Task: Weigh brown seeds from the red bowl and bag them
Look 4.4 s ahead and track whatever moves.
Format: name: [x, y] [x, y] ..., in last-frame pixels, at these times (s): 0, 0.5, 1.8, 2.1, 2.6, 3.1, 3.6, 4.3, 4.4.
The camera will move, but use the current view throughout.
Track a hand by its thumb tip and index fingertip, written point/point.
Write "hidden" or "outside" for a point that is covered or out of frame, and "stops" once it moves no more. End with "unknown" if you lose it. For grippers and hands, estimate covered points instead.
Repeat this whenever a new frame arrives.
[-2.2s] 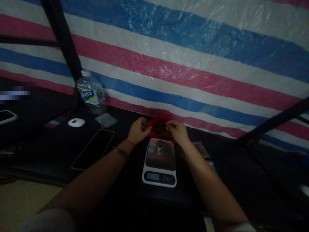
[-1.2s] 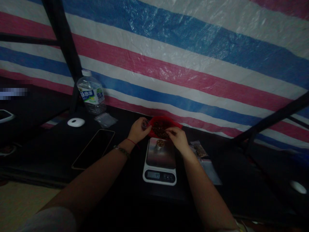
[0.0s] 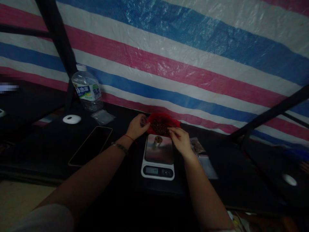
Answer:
small clear cup: [158, 142] [158, 142] [164, 141] [163, 143] [161, 144] [161, 144] [163, 143] [167, 133] [167, 131]
small clear zip bag: [143, 121] [143, 121] [143, 121] [143, 121] [143, 121] [143, 122] [145, 124] [150, 127] [154, 130]
left hand: [149, 124]/[146, 118] [149, 125]/[147, 119] [149, 124]/[147, 119] [149, 124]/[147, 119] [149, 124]/[147, 119] [150, 124]/[147, 120] [152, 128]/[148, 122] [155, 133]/[154, 126] [159, 136]/[157, 129]
right hand: [171, 132]/[166, 129] [160, 151]/[159, 130] [164, 146]/[161, 137] [163, 150]/[160, 137] [176, 131]/[171, 127] [178, 133]/[171, 127] [164, 151]/[161, 134] [165, 138]/[164, 128] [164, 137]/[165, 126]

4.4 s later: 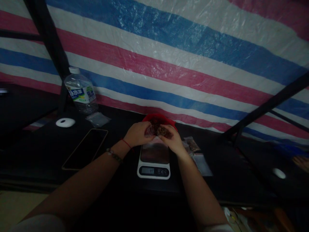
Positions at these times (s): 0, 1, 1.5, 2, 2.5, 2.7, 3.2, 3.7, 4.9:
small clear cup: [162, 131] [159, 131] [161, 130] [151, 126] [163, 130] [161, 139] [157, 147] stops
small clear zip bag: [149, 131] [151, 133] [149, 131] [148, 131] [140, 123] stops
left hand: [154, 137]/[152, 129] [157, 138]/[155, 130] [155, 136]/[153, 124] [156, 134]/[153, 123] [147, 125]/[142, 117] [147, 125]/[143, 119] [145, 124]/[142, 119] [146, 126]/[142, 121] [145, 127]/[141, 122]
right hand: [159, 137]/[160, 126] [160, 136]/[159, 124] [161, 135]/[161, 124] [155, 129]/[151, 119] [161, 135]/[163, 122] [161, 142]/[158, 131] [164, 141]/[164, 127] [172, 160]/[170, 159] [167, 181]/[164, 172]

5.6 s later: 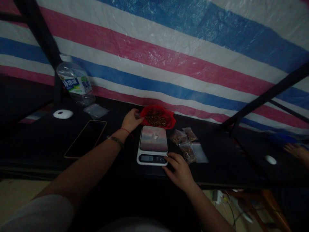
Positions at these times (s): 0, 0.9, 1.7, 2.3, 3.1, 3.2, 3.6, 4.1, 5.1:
small clear zip bag: [137, 115] [137, 115] [137, 115] [137, 115] [136, 115] [136, 116] [135, 115] [139, 116] [155, 120]
left hand: [144, 118]/[140, 112] [143, 118]/[139, 112] [143, 118]/[139, 112] [143, 118]/[139, 112] [143, 118]/[138, 112] [143, 118]/[138, 111] [140, 118]/[135, 113] [143, 118]/[140, 108] [156, 122]/[157, 114]
right hand: [165, 167]/[164, 157] [166, 167]/[163, 159] [167, 167]/[164, 158] [166, 167]/[163, 159] [165, 167]/[163, 161] [165, 167]/[162, 161] [175, 152]/[172, 148] [142, 121]/[140, 118] [162, 120]/[158, 116]

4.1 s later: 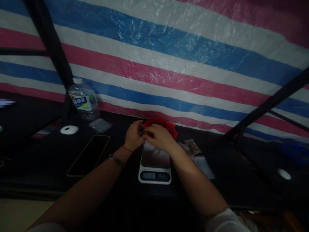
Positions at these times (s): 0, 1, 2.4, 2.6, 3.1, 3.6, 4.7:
small clear zip bag: [141, 130] [158, 134] [162, 134] [162, 134] [162, 136] [163, 137] [164, 133]
left hand: [145, 132]/[143, 122] [158, 136]/[159, 128] [159, 128]/[157, 129] [160, 129]/[159, 129] [161, 132]/[160, 132] [163, 133]/[162, 133] [162, 130]/[162, 130]
right hand: [144, 136]/[143, 133] [164, 135]/[160, 131] [168, 131]/[166, 132] [167, 132]/[165, 132] [166, 132]/[164, 133] [165, 133]/[163, 134] [168, 130]/[165, 130]

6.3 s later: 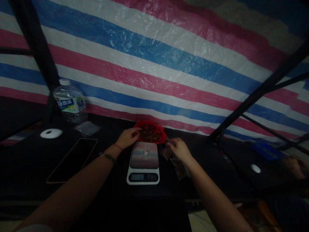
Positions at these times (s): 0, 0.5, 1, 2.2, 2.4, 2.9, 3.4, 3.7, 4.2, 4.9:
empty clear zip bag: [191, 166] [191, 166] [187, 163] [152, 127] [161, 126] [155, 134] [150, 123] [134, 123] [138, 129] [127, 125]
empty clear zip bag: hidden hidden [184, 161] [141, 128] [121, 132] [114, 139] [107, 146] stops
left hand: [139, 134]/[142, 130] [139, 134]/[142, 130] [139, 134]/[142, 131] [138, 124]/[140, 124] [121, 129]/[122, 131] [151, 133]/[154, 130] [141, 130]/[142, 129] [137, 129]/[137, 130] [135, 130]/[136, 133] [137, 133]/[137, 136]
right hand: [168, 144]/[168, 142] [170, 161]/[163, 154] [189, 167]/[192, 164] [155, 126]/[154, 127] [162, 129]/[160, 126] [158, 137]/[154, 133] [143, 136]/[142, 127] [138, 130]/[134, 127] [139, 130]/[137, 132] [139, 131]/[133, 129]

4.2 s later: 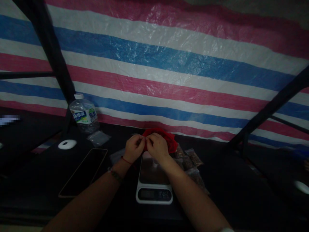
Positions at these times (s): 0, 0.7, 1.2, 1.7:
empty clear zip bag: [145, 141] [135, 138] [142, 139] [140, 141]
left hand: [144, 139]/[145, 142] [146, 142]/[146, 146] [145, 143]/[145, 132] [144, 144]/[141, 139]
right hand: [147, 139]/[145, 142] [148, 140]/[142, 138] [151, 138]/[146, 136] [160, 146]/[157, 144]

